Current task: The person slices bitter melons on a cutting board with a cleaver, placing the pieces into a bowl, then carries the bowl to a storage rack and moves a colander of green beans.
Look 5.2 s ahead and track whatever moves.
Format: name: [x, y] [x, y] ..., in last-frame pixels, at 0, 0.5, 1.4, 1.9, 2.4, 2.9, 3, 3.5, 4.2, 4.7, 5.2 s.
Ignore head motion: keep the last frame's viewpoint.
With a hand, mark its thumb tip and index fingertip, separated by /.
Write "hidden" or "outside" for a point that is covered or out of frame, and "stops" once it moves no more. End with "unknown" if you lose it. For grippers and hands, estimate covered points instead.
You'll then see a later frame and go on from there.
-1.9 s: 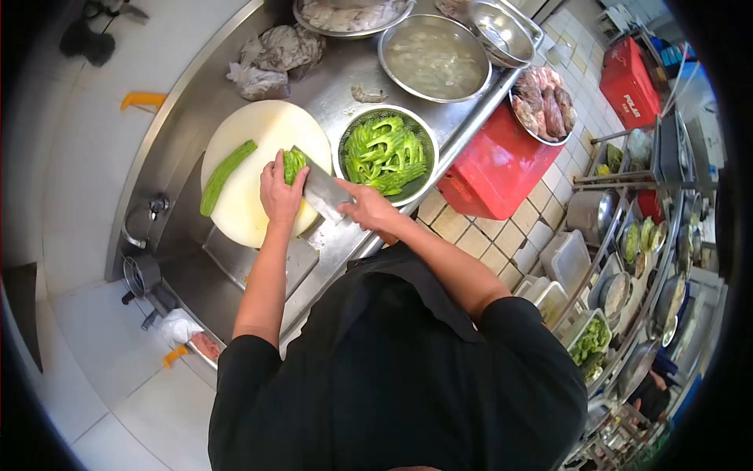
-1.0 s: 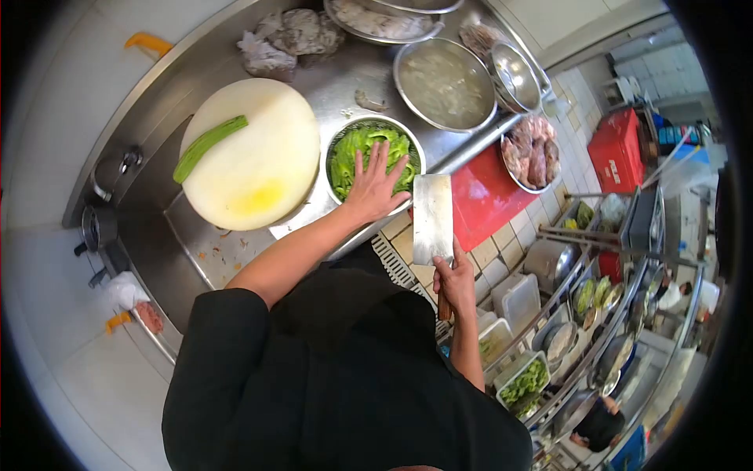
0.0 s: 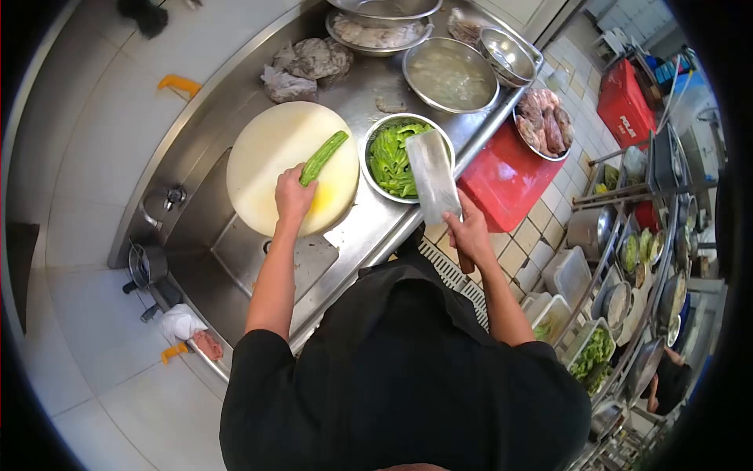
cleaver with wooden handle: [434, 180] [406, 196] [454, 194] [485, 179] [490, 192] [489, 191] [490, 192] [461, 181] [343, 189] [317, 166] [350, 182]
bitter melon half: [321, 159] [310, 169] [310, 181] [314, 178] [314, 178] [314, 178] [314, 178] [315, 175] [333, 151] [333, 152] [326, 164]
left hand: [314, 183]/[303, 164] [300, 185]/[285, 169] [322, 183]/[307, 161] [392, 188]/[390, 194] [381, 160]/[383, 160] [390, 165]/[392, 165] [385, 170]/[383, 170] [308, 203]/[302, 184] [310, 197]/[307, 191] [309, 196]/[306, 191] [313, 195]/[310, 184]
right hand: [444, 214]/[451, 188] [420, 226]/[424, 201] [463, 225]/[467, 200] [484, 209]/[491, 191] [489, 219]/[493, 203] [486, 220]/[496, 202] [487, 220]/[498, 202] [464, 215]/[474, 194] [370, 216]/[365, 180] [338, 193]/[338, 163] [376, 210]/[372, 177]

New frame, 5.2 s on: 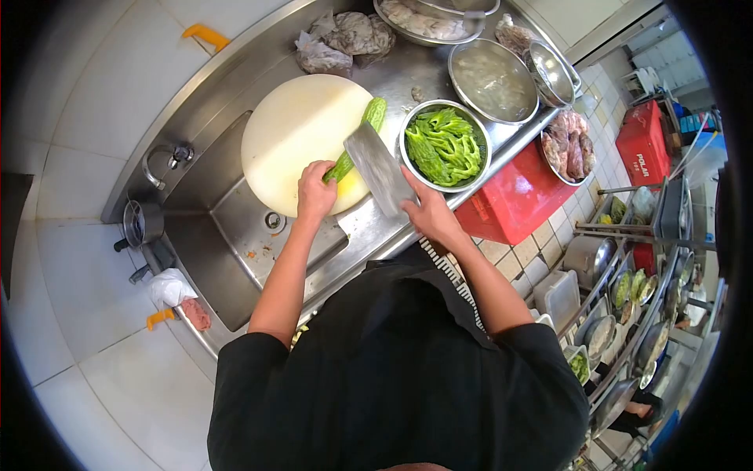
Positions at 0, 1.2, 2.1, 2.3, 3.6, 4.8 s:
cleaver with wooden handle: [379, 172] [369, 168] [378, 163] [372, 155] [370, 166] [367, 178]
right hand: [402, 207]/[403, 172] [393, 200]/[395, 165] [403, 195]/[405, 161] [395, 186]/[397, 153] [393, 197]/[396, 163] [390, 206]/[391, 174]

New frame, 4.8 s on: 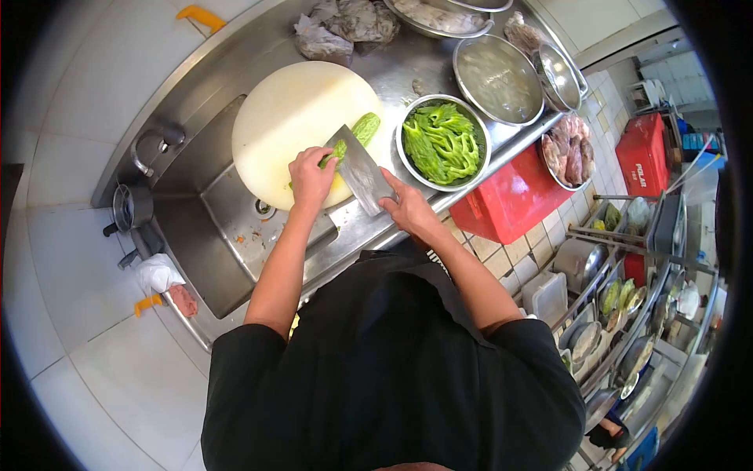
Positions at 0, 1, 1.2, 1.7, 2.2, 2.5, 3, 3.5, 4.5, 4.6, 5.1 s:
cleaver with wooden handle: [360, 172] [495, 184] [475, 179] [365, 165] [356, 155] [350, 176] [369, 153] [358, 169] [350, 159] [361, 175] [379, 153]
bitter melon half: [358, 135] [359, 138] [363, 134] [329, 154] [325, 154] [338, 141] [330, 150] [331, 144] [333, 149] [333, 145] [340, 144]
left hand: [337, 161]/[330, 150] [453, 134]/[437, 107] [370, 148]/[356, 123] [325, 167]/[316, 154] [325, 165]/[317, 155] [324, 165]/[316, 156] [329, 161]/[321, 150] [327, 161]/[318, 152] [331, 158]/[326, 148] [328, 157]/[323, 147] [340, 154]/[335, 141]
right hand: [382, 202]/[385, 169] [495, 217]/[509, 194] [477, 218]/[492, 190] [391, 201]/[390, 162] [380, 189]/[379, 150] [378, 204]/[371, 169] [394, 183]/[393, 146] [384, 197]/[379, 163] [374, 191]/[374, 159] [383, 205]/[383, 170] [403, 184]/[404, 151]

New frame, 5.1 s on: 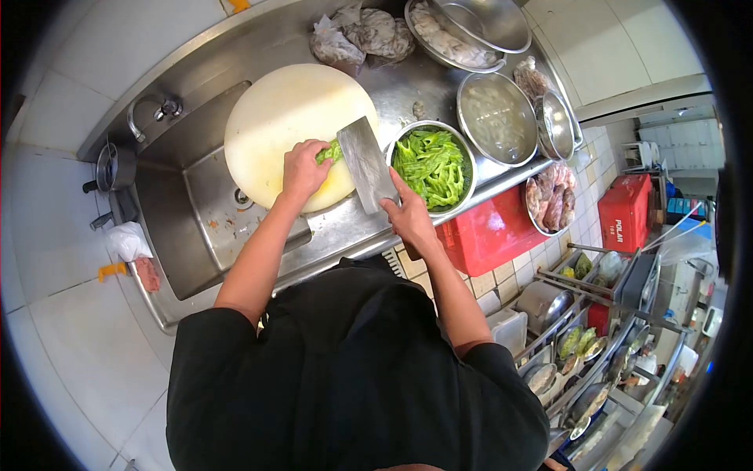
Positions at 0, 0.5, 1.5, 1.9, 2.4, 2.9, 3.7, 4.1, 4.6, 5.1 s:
cleaver with wooden handle: [368, 167] [350, 181] [356, 155] [372, 200] [368, 196] [484, 224] [324, 141] [313, 144] stops
bitter melon half: [332, 151] [329, 151] [337, 149] [330, 150] [353, 149] [437, 148] hidden hidden hidden hidden
steel bowl of sliced bitter melon: [431, 168] [431, 168] [431, 168] [431, 168] [431, 168] [431, 168] [431, 168] [431, 166] [445, 187] [483, 283]
left hand: [330, 161]/[327, 147] [330, 160]/[326, 147] [334, 157]/[332, 146] [326, 152]/[322, 138] [354, 153]/[348, 131] [442, 148]/[443, 132] [386, 219]/[384, 217] [403, 184]/[405, 187] [406, 205]/[411, 202] [444, 290]/[449, 284]
right hand: [385, 202]/[393, 170] [365, 213]/[372, 180] [369, 191]/[378, 161] [394, 233]/[394, 201] [372, 221]/[378, 190] [472, 258]/[489, 235] [342, 180]/[334, 170] [436, 258]/[431, 242] [444, 336]/[457, 327] [495, 291]/[510, 272]

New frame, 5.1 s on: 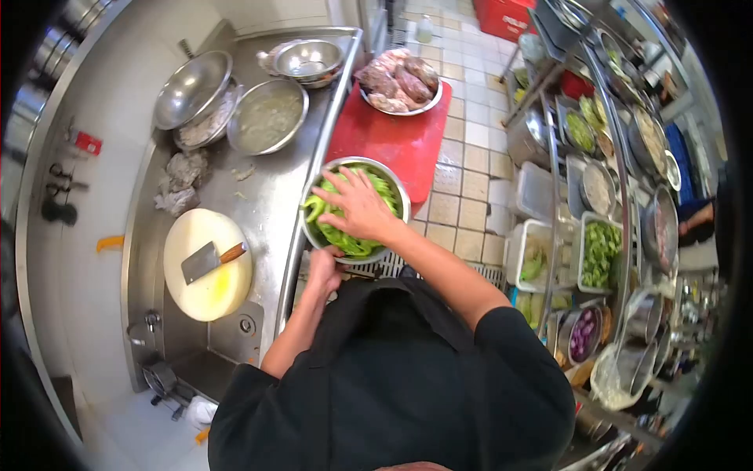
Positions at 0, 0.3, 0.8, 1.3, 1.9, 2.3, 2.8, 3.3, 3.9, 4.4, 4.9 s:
steel bowl of sliced bitter melon: [355, 211] [357, 220] [296, 232] [293, 237] [363, 214] [427, 202] [489, 185] [509, 135] [501, 78] [516, 33] [534, 3]
left hand: [341, 249]/[342, 241] [346, 259]/[348, 253] [291, 271]/[297, 262] [284, 277]/[290, 266] [342, 251]/[346, 242] [394, 236]/[398, 226] [455, 202]/[460, 196] [482, 145]/[485, 143] [484, 90]/[481, 86] [506, 42]/[504, 42] [523, 0]/[523, 2]
right hand: [325, 214]/[321, 190] [340, 239]/[331, 222] [332, 248]/[323, 231] [332, 255]/[324, 239] [366, 224]/[365, 187] [441, 222]/[447, 187] [539, 235]/[550, 219] [540, 178]/[540, 166] [579, 74]/[576, 78] [590, 42]/[603, 47] [597, 49]/[600, 50]

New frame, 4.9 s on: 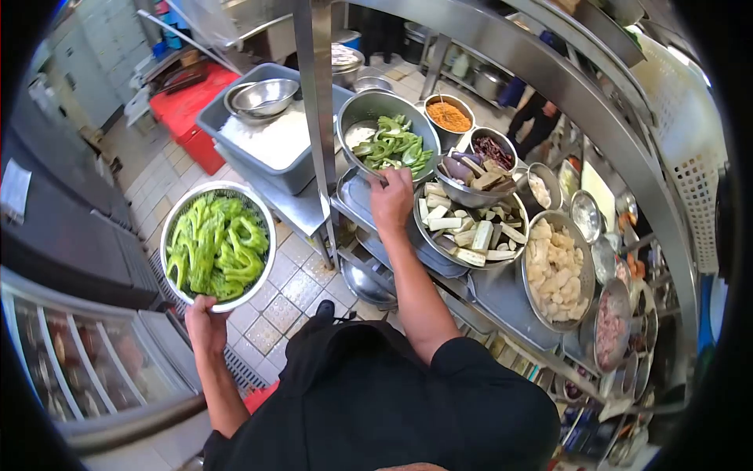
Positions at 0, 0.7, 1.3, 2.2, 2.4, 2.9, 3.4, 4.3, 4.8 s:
steel bowl of sliced bitter melon: [218, 245] [290, 104] [375, 139] [382, 154] [380, 155] stops
steel colander of green beans: [388, 134] [394, 109] [450, 119] [433, 97] [416, 94] [406, 116] stops
left hand: [211, 299]/[210, 277] [264, 131]/[277, 126] [344, 125]/[348, 130] [355, 120]/[365, 135] [347, 126]/[357, 141] [338, 121]/[351, 132] [350, 133]/[360, 145] [309, 123]/[319, 117] [242, 117]/[247, 103]
right hand: [374, 178]/[380, 175] [385, 146]/[393, 147] [439, 166]/[448, 168] [425, 136]/[436, 137] [406, 132]/[418, 132] [385, 154]/[399, 150] [386, 155]/[398, 144] [435, 178]/[451, 161] [479, 313]/[491, 303]

